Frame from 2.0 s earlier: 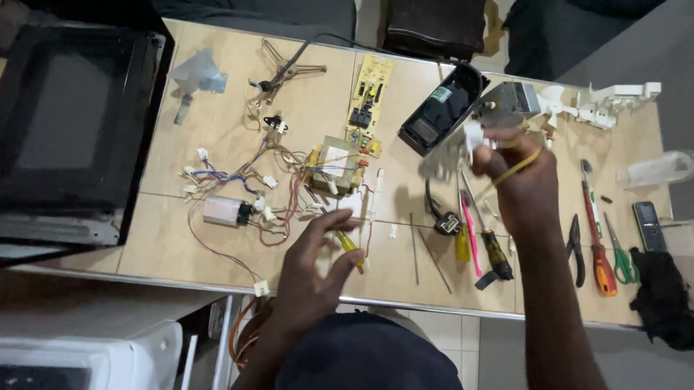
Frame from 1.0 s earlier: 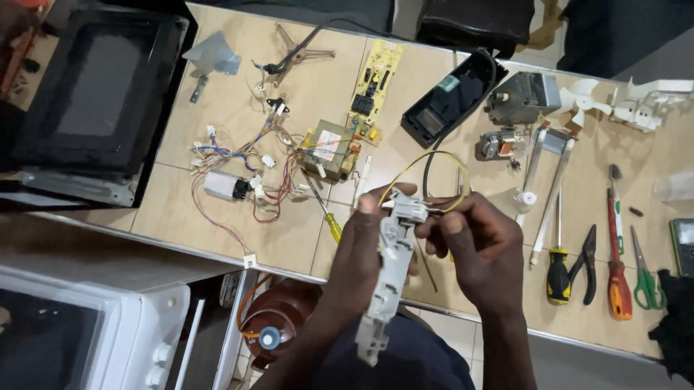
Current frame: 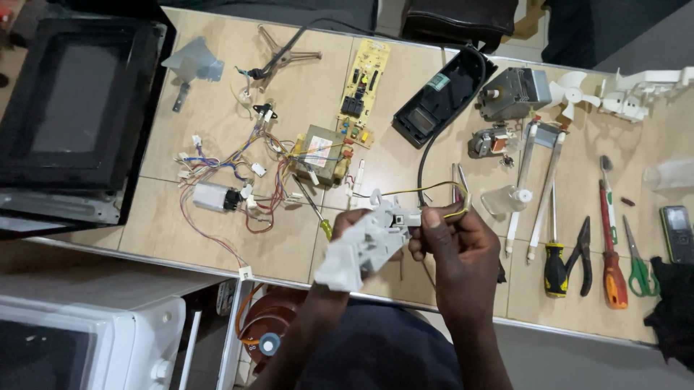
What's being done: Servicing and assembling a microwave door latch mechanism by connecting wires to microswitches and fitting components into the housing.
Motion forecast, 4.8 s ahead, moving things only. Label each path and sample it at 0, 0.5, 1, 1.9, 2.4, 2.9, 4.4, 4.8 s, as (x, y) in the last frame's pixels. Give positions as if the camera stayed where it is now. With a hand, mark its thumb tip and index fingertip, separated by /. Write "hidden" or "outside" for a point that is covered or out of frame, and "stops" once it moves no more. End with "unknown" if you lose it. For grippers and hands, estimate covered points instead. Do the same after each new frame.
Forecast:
white plastic latch housing with wires: (363, 245) (340, 232) (356, 257) (341, 163) (341, 157) (333, 163) (411, 123) (409, 139)
left hand: (375, 220)/(380, 215) (404, 235)/(399, 218) (396, 243)/(385, 210) (391, 231)/(386, 207) (385, 223)/(378, 223) (375, 221)/(376, 218) (396, 216)/(363, 215) (398, 237)/(383, 200)
right hand: (428, 214)/(421, 219) (421, 228)/(429, 220) (424, 231)/(429, 226) (416, 225)/(419, 219) (416, 221)/(413, 216) (481, 212)/(467, 227) (429, 218)/(423, 214) (445, 227)/(444, 205)

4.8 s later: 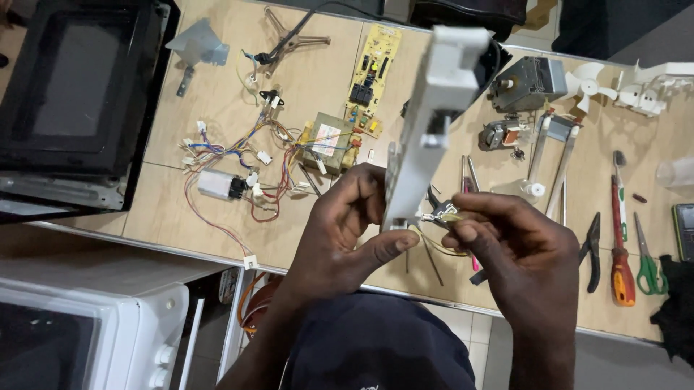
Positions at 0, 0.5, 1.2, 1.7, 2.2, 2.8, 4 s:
white plastic latch housing with wires: (427, 132) (457, 168) (490, 196) (369, 234) (383, 255) (393, 264) (355, 161)
left hand: (414, 234)/(399, 194) (421, 251)/(381, 236) (431, 248)/(395, 238) (419, 248)/(405, 187) (420, 248)/(406, 210) (401, 211)/(404, 216) (399, 190)/(396, 200)
right hand: (460, 224)/(460, 201) (468, 230)/(466, 224) (468, 228)/(469, 227) (467, 230)/(469, 218) (462, 235)/(464, 222) (453, 236)/(450, 224) (541, 198)/(542, 176)

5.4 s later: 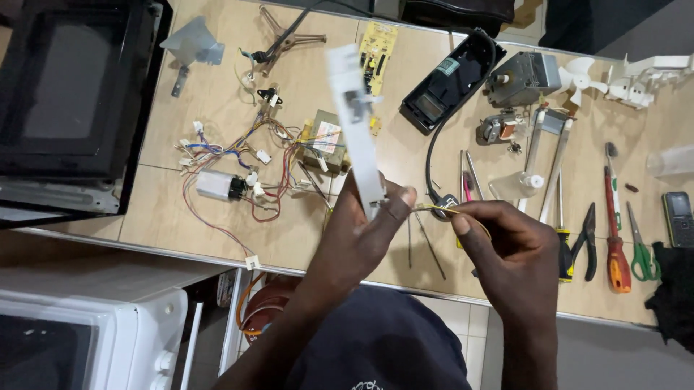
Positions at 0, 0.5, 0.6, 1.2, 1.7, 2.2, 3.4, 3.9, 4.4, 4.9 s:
white plastic latch housing with wires: (359, 135) (362, 134) (378, 139) (394, 139) (373, 136) (396, 143) (389, 138) (384, 141) (392, 141) (380, 141)
left hand: (408, 194)/(399, 193) (435, 225)/(418, 213) (443, 227)/(434, 225) (442, 220)/(434, 212) (432, 223)/(426, 214) (432, 235)/(427, 211) (416, 212)/(417, 193) (417, 213)/(415, 192) (420, 212)/(415, 184) (415, 206)/(415, 193)
right hand: (457, 218)/(453, 213) (463, 240)/(459, 234) (461, 241)/(457, 233) (463, 239)/(460, 227) (460, 241)/(460, 218) (450, 240)/(450, 227) (443, 227)/(443, 218) (441, 223)/(438, 221) (435, 219)/(431, 217) (447, 217)/(440, 212)

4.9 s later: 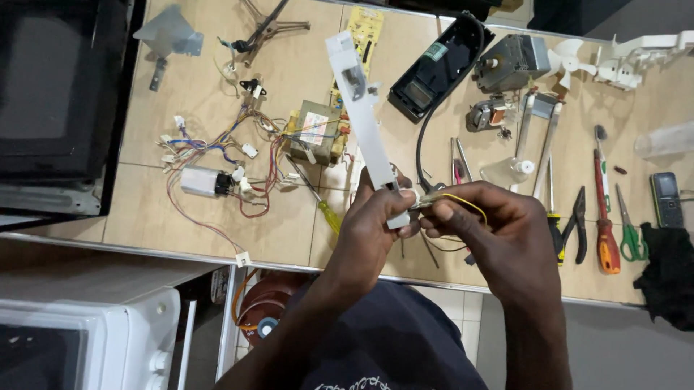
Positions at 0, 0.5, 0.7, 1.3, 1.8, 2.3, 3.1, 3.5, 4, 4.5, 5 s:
white plastic latch housing with wires: (365, 130) (380, 127) (385, 128) (379, 130) (359, 139) (361, 140) (383, 135) (402, 126) (402, 117) (367, 123) (378, 174)
left hand: (404, 196)/(404, 183) (405, 204)/(405, 186) (405, 206)/(400, 184) (409, 205)/(405, 184) (394, 191)/(401, 182) (393, 192)/(395, 183) (407, 165)/(406, 173) (387, 149)/(404, 173) (383, 163)/(420, 157) (343, 150)/(390, 156) (362, 169)/(386, 179)
right hand: (436, 207)/(430, 202) (428, 216)/(421, 205) (424, 216)/(419, 211) (420, 215)/(412, 212) (421, 208)/(415, 209) (412, 208)/(409, 214) (416, 206)/(418, 187) (413, 205)/(420, 185) (476, 203)/(466, 176) (465, 212)/(458, 203) (480, 208)/(473, 198)

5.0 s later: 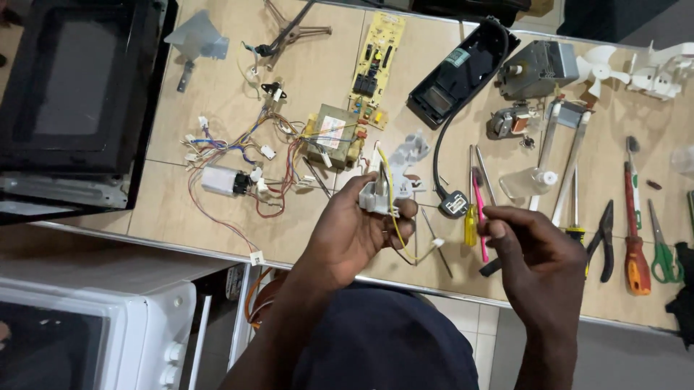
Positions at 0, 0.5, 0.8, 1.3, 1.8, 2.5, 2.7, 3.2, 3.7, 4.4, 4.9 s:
white plastic latch housing with wires: (390, 182) (400, 226) (418, 206) (389, 205) (389, 261) (398, 282) (397, 284) (438, 264) (415, 203) (371, 171) (363, 180)
left hand: (374, 176)/(398, 187) (378, 195)/(398, 235) (369, 203)/(385, 182) (413, 217)/(384, 162) (383, 209)/(389, 200) (417, 262)/(415, 215) (420, 261)/(418, 216) (402, 226)/(426, 184) (411, 224)/(409, 210) (386, 209)/(383, 180) (383, 207)/(370, 172)
right hand: (493, 222)/(487, 210) (428, 233)/(399, 204) (421, 240)/(427, 265) (399, 255)/(398, 234) (430, 251)/(441, 196) (409, 241)/(416, 251) (408, 241)/(425, 256) (396, 233)/(385, 255) (405, 242)/(403, 278) (404, 231)/(412, 238) (408, 222)/(413, 232)

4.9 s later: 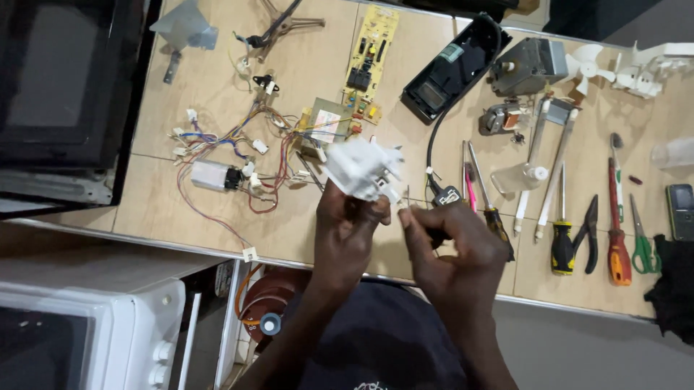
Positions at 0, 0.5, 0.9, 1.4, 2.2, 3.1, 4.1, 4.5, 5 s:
white plastic latch housing with wires: (363, 171) (352, 148) (355, 159) (352, 129) (388, 112) (415, 102) (428, 92) (385, 83) (354, 77)
thin metal rod: hidden hidden (422, 221) (439, 218) (497, 208) (495, 194) (506, 184) (496, 195) (452, 259)
left hand: (383, 198)/(370, 164) (372, 188)/(363, 160) (345, 180)/(345, 162) (353, 184)/(358, 166) (370, 184)/(376, 169) (381, 180)/(395, 167) (366, 170)/(401, 162) (366, 170)/(378, 192) (360, 171)/(381, 158)
right hand: (409, 213)/(413, 223) (395, 229)/(408, 221) (425, 243)/(435, 253) (470, 248)/(460, 236) (504, 197)/(465, 202) (426, 183)/(447, 184) (422, 173)/(446, 179) (422, 168)/(438, 180) (401, 209)/(426, 235)

